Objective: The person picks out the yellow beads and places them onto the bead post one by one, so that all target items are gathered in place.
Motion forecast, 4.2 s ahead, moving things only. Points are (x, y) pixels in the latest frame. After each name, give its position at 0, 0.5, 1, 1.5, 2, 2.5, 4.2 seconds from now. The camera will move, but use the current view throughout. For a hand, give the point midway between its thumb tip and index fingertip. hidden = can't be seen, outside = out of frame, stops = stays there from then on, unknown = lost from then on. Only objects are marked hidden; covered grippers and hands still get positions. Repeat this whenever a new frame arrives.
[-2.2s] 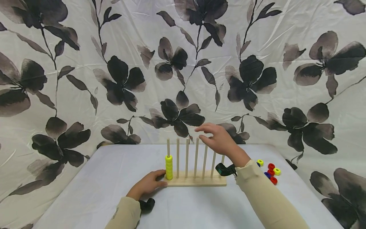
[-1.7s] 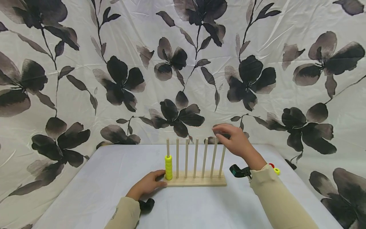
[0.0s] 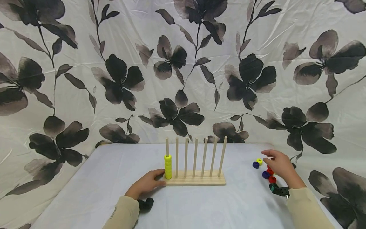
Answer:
yellow bead: hidden hidden hidden (274, 169) (276, 171) (277, 169) (254, 153)
right hand: (255, 155) (262, 162) (266, 166) (269, 169) (270, 171) (270, 169) (244, 153)

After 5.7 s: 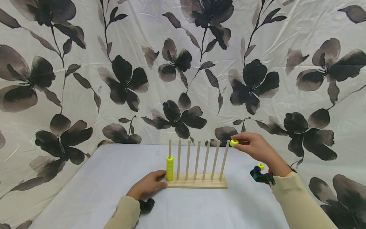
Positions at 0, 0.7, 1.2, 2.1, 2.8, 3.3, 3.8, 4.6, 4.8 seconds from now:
yellow bead: (234, 142) (222, 137) (210, 134) (190, 131) (177, 133) (171, 136) (170, 138) (170, 154) (170, 154)
right hand: (227, 142) (214, 137) (202, 134) (183, 131) (170, 134) (165, 137) (164, 139) (165, 139) (166, 138)

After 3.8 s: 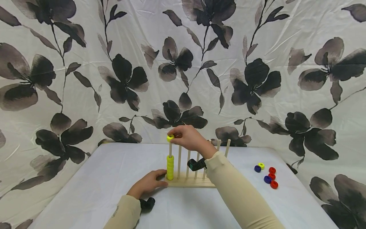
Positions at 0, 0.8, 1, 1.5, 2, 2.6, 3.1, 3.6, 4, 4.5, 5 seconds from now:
yellow bead: (170, 137) (170, 154) stops
right hand: (164, 138) (165, 138) (167, 137) (177, 134) (193, 129) (213, 128) (229, 131) (238, 139) (243, 144) (246, 152) (250, 159)

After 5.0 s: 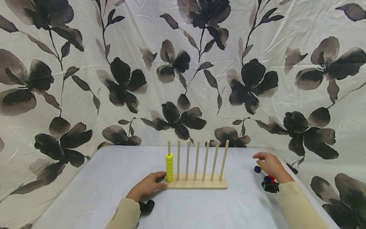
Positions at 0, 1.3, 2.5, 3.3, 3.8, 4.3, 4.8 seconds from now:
yellow bead: (260, 167) (259, 166) (260, 166) (260, 166) (259, 162) (254, 160) (249, 157)
right hand: (249, 159) (252, 168) (254, 168) (255, 167) (252, 162) (246, 160) (240, 158)

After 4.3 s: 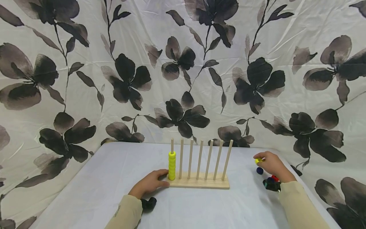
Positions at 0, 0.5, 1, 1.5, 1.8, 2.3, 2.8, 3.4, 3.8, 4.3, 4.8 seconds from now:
yellow bead: (259, 160) (253, 158) (249, 154) (248, 150) (246, 147) (245, 141) (239, 136) (228, 133) (222, 132) (212, 132) (202, 132)
right hand: (250, 160) (244, 158) (239, 154) (238, 149) (238, 146) (235, 140) (230, 136) (220, 133) (214, 133) (204, 132) (194, 133)

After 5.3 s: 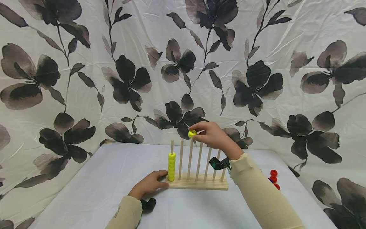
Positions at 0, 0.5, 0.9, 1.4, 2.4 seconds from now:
yellow bead: (192, 134) (184, 135) (178, 136) (173, 138) (172, 151)
right hand: (185, 134) (178, 135) (172, 137) (168, 138) (168, 139)

